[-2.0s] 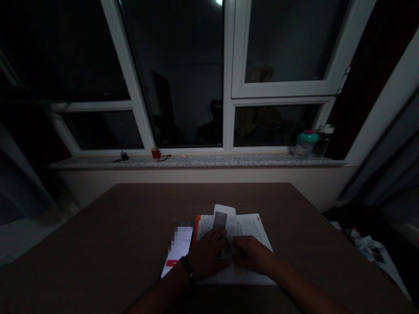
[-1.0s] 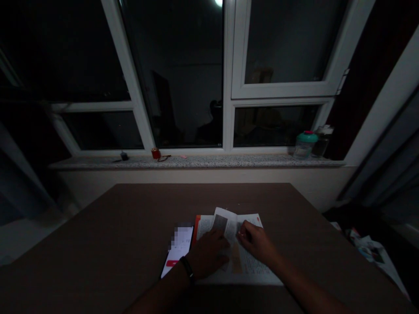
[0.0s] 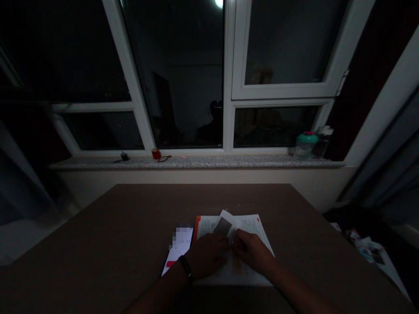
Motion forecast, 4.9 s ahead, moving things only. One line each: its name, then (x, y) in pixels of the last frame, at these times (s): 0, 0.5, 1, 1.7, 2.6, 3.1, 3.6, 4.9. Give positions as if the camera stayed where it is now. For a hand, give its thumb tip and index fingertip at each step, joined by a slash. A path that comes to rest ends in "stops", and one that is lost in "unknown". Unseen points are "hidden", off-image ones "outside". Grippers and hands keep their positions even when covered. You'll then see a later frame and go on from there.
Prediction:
loose printed magazine page: (218, 239) (218, 239) (218, 240) (217, 249) (216, 262) stops
small pink craft knife: (236, 242) (237, 234) (239, 234) (241, 233) (237, 235) (238, 233) (240, 230) hidden
right hand: (236, 247)/(238, 248) (240, 238)/(240, 241) (238, 243)/(238, 245) (242, 234)/(246, 237) (240, 238)/(240, 240) (241, 234)/(242, 237) (241, 232)/(242, 235) (240, 250)/(240, 253)

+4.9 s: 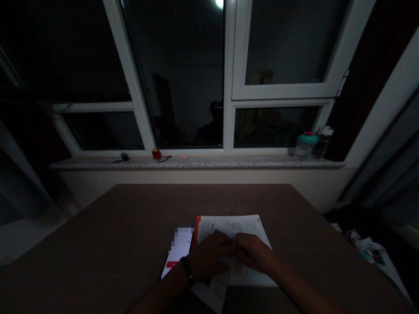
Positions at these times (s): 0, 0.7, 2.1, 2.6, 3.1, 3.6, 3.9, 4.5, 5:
loose printed magazine page: (215, 264) (214, 263) (214, 265) (214, 266) (214, 264) (214, 264) (215, 266) (220, 263) (223, 256)
left hand: (230, 273)/(235, 258) (230, 269)/(238, 256) (229, 271)/(238, 256) (229, 272)/(237, 256) (229, 273)/(238, 256) (229, 272)/(237, 256) (230, 273)/(238, 256) (228, 268)/(235, 245) (228, 266)/(233, 239)
right hand: (240, 250)/(240, 253) (241, 239)/(243, 243) (241, 240)/(242, 245) (243, 234)/(243, 237) (241, 248)/(240, 250) (243, 236)/(244, 240) (241, 242)/(240, 246) (241, 240)/(243, 243) (240, 255)/(239, 254)

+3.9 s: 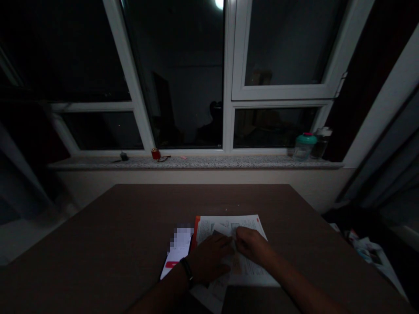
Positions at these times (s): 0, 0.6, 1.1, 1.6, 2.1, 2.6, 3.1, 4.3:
loose printed magazine page: (215, 265) (220, 262) (223, 256) (224, 253) (221, 241) (223, 237) stops
left hand: (229, 272)/(238, 255) (228, 267)/(235, 245) (228, 266)/(232, 239) (227, 260)/(231, 237) (228, 269)/(227, 234) (220, 257)/(233, 242) (224, 261)/(234, 245) (228, 264)/(232, 241)
right hand: (240, 242)/(240, 246) (240, 240)/(243, 242) (239, 254)/(239, 254) (239, 242)/(240, 243) (239, 240)/(239, 240) (240, 239)/(241, 240) (239, 235)/(242, 238) (239, 240)/(240, 242)

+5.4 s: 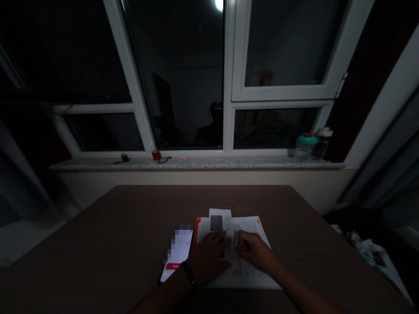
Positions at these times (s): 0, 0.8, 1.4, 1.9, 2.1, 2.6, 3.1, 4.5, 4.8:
loose printed magazine page: (222, 237) (221, 238) (217, 251) (221, 244) (222, 245) (230, 244) stops
small pink craft knife: (237, 243) (239, 244) (236, 249) (237, 251) (238, 250) (244, 242) (244, 241) (243, 234) (243, 233)
left hand: (229, 266)/(233, 241) (229, 266)/(233, 244) (229, 270)/(233, 256) (225, 251)/(226, 239) (224, 249)/(227, 238) (214, 249)/(221, 231) (216, 255)/(224, 231) (227, 265)/(239, 239) (229, 266)/(241, 240)
right hand: (240, 251)/(243, 252) (241, 247)/(244, 249) (240, 253)/(241, 254) (240, 256)/(240, 253) (242, 255)/(240, 251) (248, 245)/(246, 243) (245, 244)/(245, 244) (243, 239)/(237, 236) (242, 238)/(237, 233)

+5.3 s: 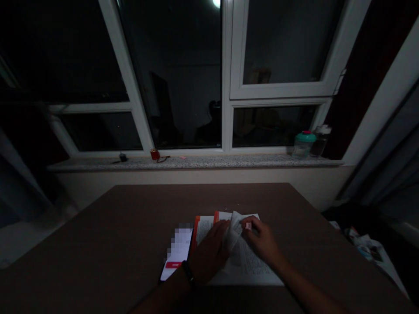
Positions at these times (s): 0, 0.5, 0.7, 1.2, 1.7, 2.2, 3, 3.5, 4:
small pink craft knife: (248, 225) (249, 229) (252, 224) (253, 223) (250, 222) (240, 226) (231, 231) (237, 232) (231, 234)
left hand: (229, 250)/(229, 224) (221, 250)/(223, 232) (218, 254)/(227, 237) (221, 255)/(229, 240) (227, 261)/(233, 241) (223, 256)/(234, 241) (214, 249)/(230, 233) (221, 245)/(225, 234) (221, 248)/(222, 230)
right hand: (247, 230)/(243, 226) (248, 234)/(244, 231) (251, 227)/(248, 223) (251, 225)/(248, 222) (250, 223)/(248, 219) (244, 234)/(238, 221) (241, 245)/(231, 226) (242, 241)/(235, 228) (237, 245)/(229, 231)

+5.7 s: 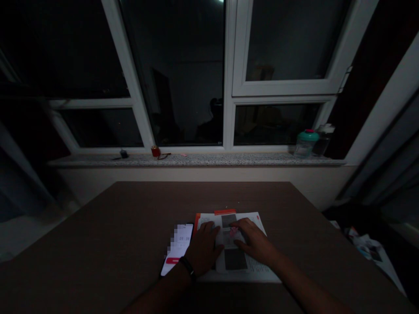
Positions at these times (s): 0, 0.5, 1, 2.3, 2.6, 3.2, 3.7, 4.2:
small pink craft knife: (234, 231) (244, 225) (248, 229) (249, 226) (248, 228) (246, 230) stops
left hand: (220, 247)/(221, 228) (223, 253)/(228, 235) (224, 252)/(228, 235) (224, 251)/(226, 234) (225, 251)/(227, 234) (222, 261)/(226, 236) (222, 259)/(227, 236) (223, 257)/(228, 236)
right hand: (239, 241)/(231, 227) (243, 228)/(240, 225) (242, 230)/(245, 231) (244, 228)/(245, 229) (243, 230)/(244, 229) (243, 233)/(242, 231) stops

